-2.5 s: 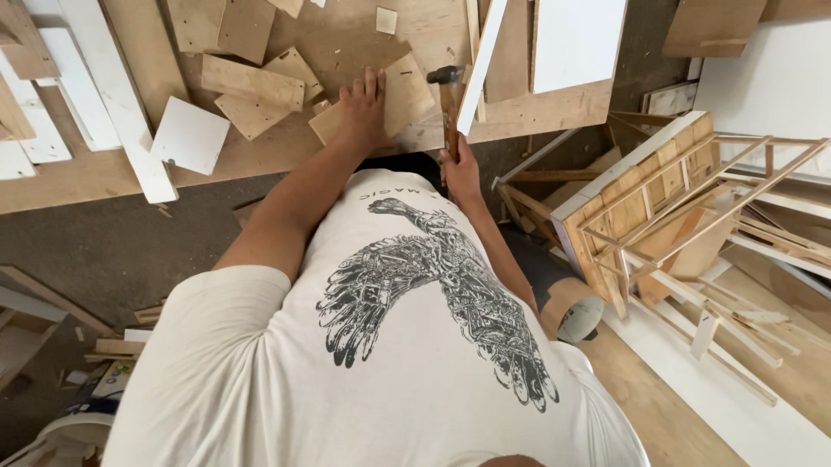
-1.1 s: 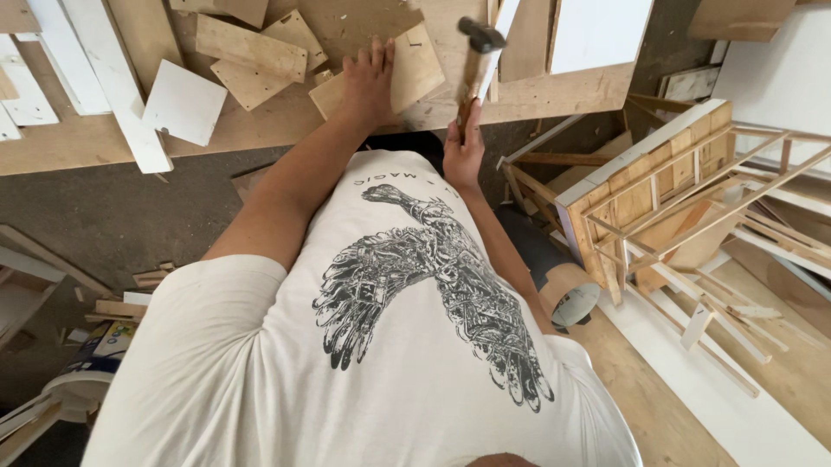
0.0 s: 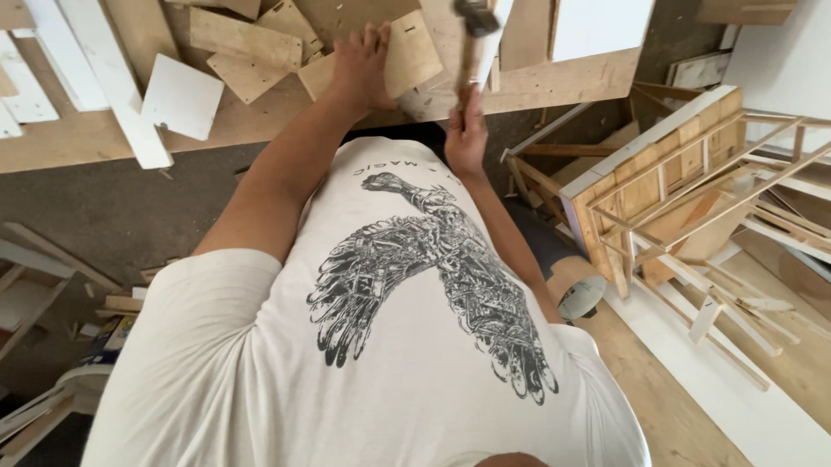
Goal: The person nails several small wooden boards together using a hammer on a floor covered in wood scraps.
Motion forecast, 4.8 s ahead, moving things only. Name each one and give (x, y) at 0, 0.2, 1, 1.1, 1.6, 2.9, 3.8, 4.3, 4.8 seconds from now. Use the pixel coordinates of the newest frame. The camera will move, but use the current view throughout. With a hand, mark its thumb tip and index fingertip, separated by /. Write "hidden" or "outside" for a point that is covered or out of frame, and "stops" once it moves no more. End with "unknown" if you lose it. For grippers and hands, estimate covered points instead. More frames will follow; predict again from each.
hammer with wooden handle: (471, 54) (430, 64) (473, 43) (460, 43) (436, 55) (457, 46) (480, 59) (496, 55) (522, 78)
rectangular light plywood board: (373, 66) (366, 63) (370, 57) (372, 59) (365, 65) (363, 52) (362, 56) (354, 56) (344, 42)
left hand: (391, 106)/(383, 18) (390, 101)/(377, 14) (388, 104)/(383, 15) (389, 106)/(384, 16) (388, 105)/(386, 19) (383, 102)/(386, 14) (378, 103)/(382, 21) (371, 101)/(382, 13) (358, 94)/outside
right hand: (452, 110)/(475, 85) (437, 116)/(452, 83) (455, 101)/(476, 74) (445, 104)/(459, 72) (440, 107)/(453, 74) (445, 102)/(464, 71) (452, 103)/(477, 82) (469, 100)/(499, 77) (490, 127)/(526, 103)

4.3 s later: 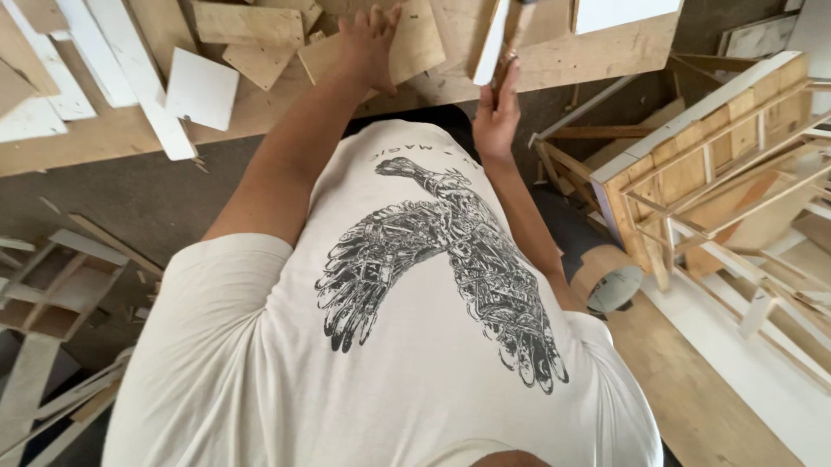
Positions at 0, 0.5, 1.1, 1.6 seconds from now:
hammer with wooden handle: (513, 42) (541, 64) (519, 16) (470, 13)
rectangular light plywood board: (373, 52) (360, 38) (338, 40) (339, 47)
left hand: (390, 96)/(399, 7) (376, 89)/outside (360, 86)/outside (353, 91)/outside
right hand: (486, 89)/(516, 63) (508, 116)/(546, 89) (497, 84)/(528, 47) (474, 74)/(490, 27)

